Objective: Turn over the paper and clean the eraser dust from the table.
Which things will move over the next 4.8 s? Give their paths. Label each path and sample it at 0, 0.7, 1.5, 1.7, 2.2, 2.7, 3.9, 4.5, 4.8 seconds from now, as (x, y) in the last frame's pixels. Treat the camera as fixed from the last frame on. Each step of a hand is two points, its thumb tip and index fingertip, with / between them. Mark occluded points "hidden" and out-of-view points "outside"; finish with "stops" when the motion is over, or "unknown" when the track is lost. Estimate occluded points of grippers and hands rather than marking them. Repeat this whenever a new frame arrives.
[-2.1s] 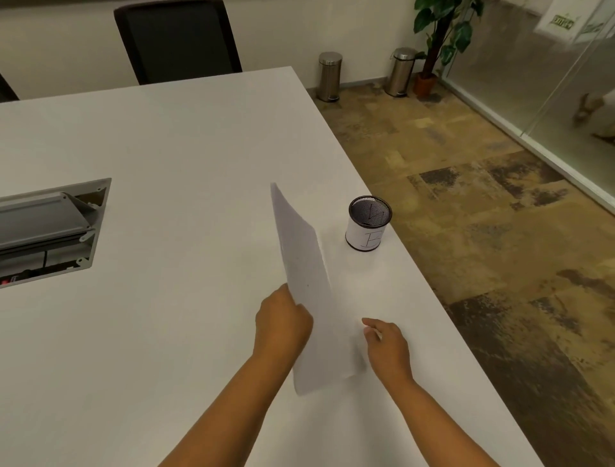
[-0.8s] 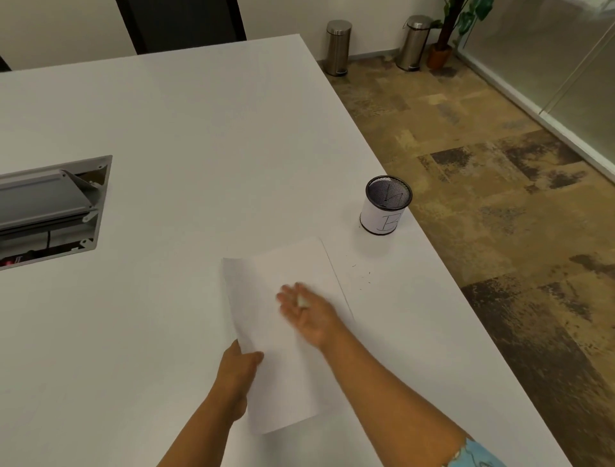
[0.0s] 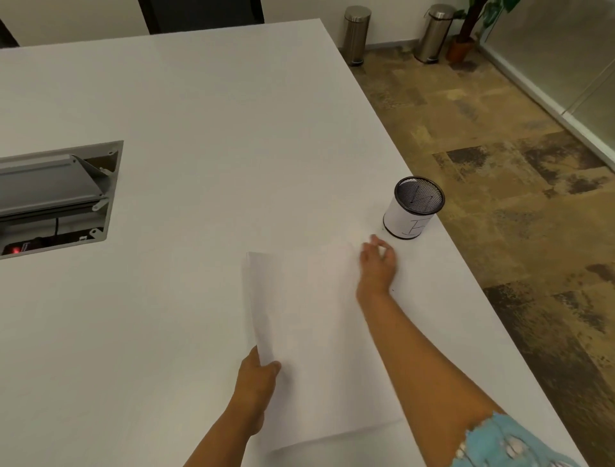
white sheet of paper: (317, 342) (318, 339) (312, 343) (320, 335) (324, 332) (192, 295) (290, 314) stops
small white eraser: (381, 251) (379, 275) (317, 298) (374, 273) (399, 300) (344, 335) (352, 289) hidden hidden
left hand: (274, 365)/(273, 344) (278, 362)/(275, 342) (278, 360)/(276, 341) (278, 358)/(276, 340) (279, 361)/(278, 341) (165, 336)/(169, 317) (242, 346)/(226, 332) (232, 342)/(218, 320) (259, 331)/(245, 307)
right hand: (369, 244)/(373, 241) (361, 267)/(366, 267) (308, 287)/(307, 287) (358, 265)/(361, 265) (385, 287)/(386, 286) (328, 338)/(327, 327) (348, 291)/(351, 281) (316, 307)/(312, 290) (283, 347)/(279, 326)

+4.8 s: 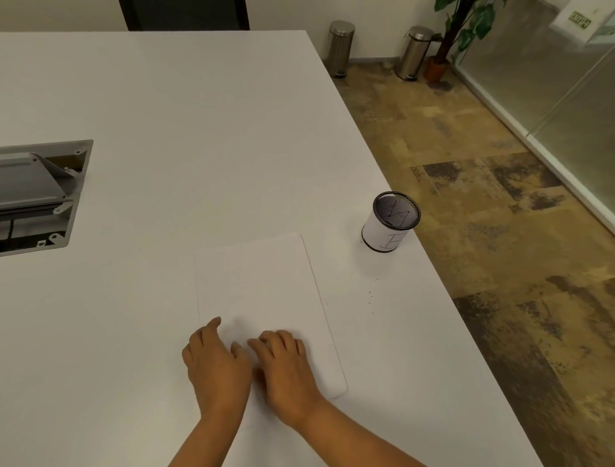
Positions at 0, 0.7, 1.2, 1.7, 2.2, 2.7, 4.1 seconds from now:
black mesh cup with white label: (390, 222) (388, 215) (434, 229) (455, 293) (480, 266) (475, 267) (474, 259)
left hand: (231, 345)/(218, 320) (370, 319)/(308, 298) (427, 320)/(367, 269) (406, 333)/(338, 309) (414, 295)/(371, 261) (398, 252)/(360, 232) (397, 274)/(347, 256)
right hand: (257, 362)/(253, 340) (361, 228)/(420, 199) (412, 239)/(454, 222) (425, 311)/(476, 277) (455, 283)/(499, 250) (449, 284)/(490, 252) (453, 270)/(484, 245)

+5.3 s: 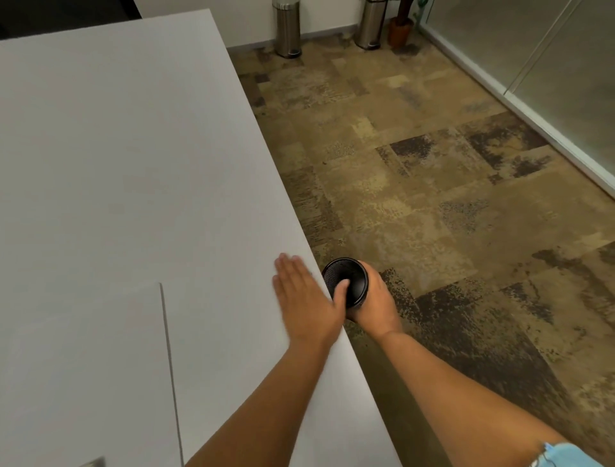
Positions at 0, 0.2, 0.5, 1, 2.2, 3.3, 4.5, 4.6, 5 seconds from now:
black mesh cup with white label: (345, 283) (333, 273) (352, 281) (351, 284) (367, 311) (395, 357) (402, 370) stops
left hand: (341, 276)/(289, 254) (392, 271)/(354, 239) (329, 257)/(290, 227) (325, 266)/(278, 248) (349, 307)/(307, 265) (324, 398)/(271, 353) outside outside/(253, 457) (410, 366)/(367, 308)
right hand: (338, 296)/(353, 263) (355, 285)/(355, 268) (335, 295)/(350, 265) (335, 304)/(358, 264) (352, 330)/(376, 288) (376, 383)/(403, 333) (381, 392)/(419, 346) (379, 392)/(417, 345) (379, 390)/(416, 342)

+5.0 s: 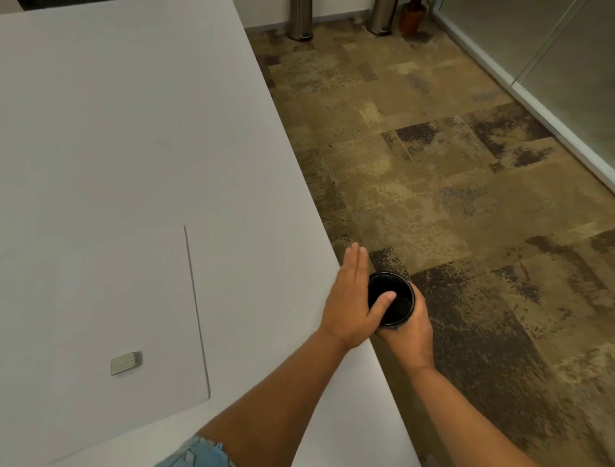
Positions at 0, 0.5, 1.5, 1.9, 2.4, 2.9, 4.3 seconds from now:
black mesh cup with white label: (389, 300) (374, 286) (368, 270) (384, 242) (294, 177) (263, 191) (248, 198)
left hand: (392, 288)/(360, 244) (325, 334)/(274, 308) (410, 297)/(386, 253) (347, 254)/(337, 216) (190, 255)/(168, 227) (164, 264)/(142, 239) (58, 304)/(37, 300)
right hand: (367, 317)/(401, 280) (360, 303)/(387, 265) (389, 284)/(378, 266) (359, 254)/(399, 224) (270, 196)/(313, 158) (244, 208)/(282, 172) (112, 367)/(115, 347)

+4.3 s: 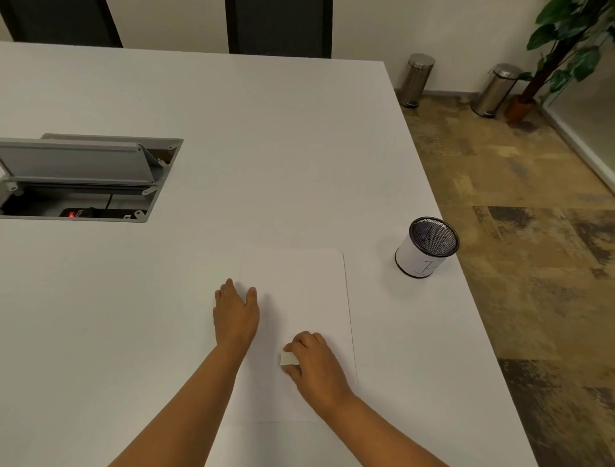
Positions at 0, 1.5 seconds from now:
small white eraser: (289, 358) (364, 262)
right hand: (283, 358)/(283, 341) (330, 326)/(346, 307)

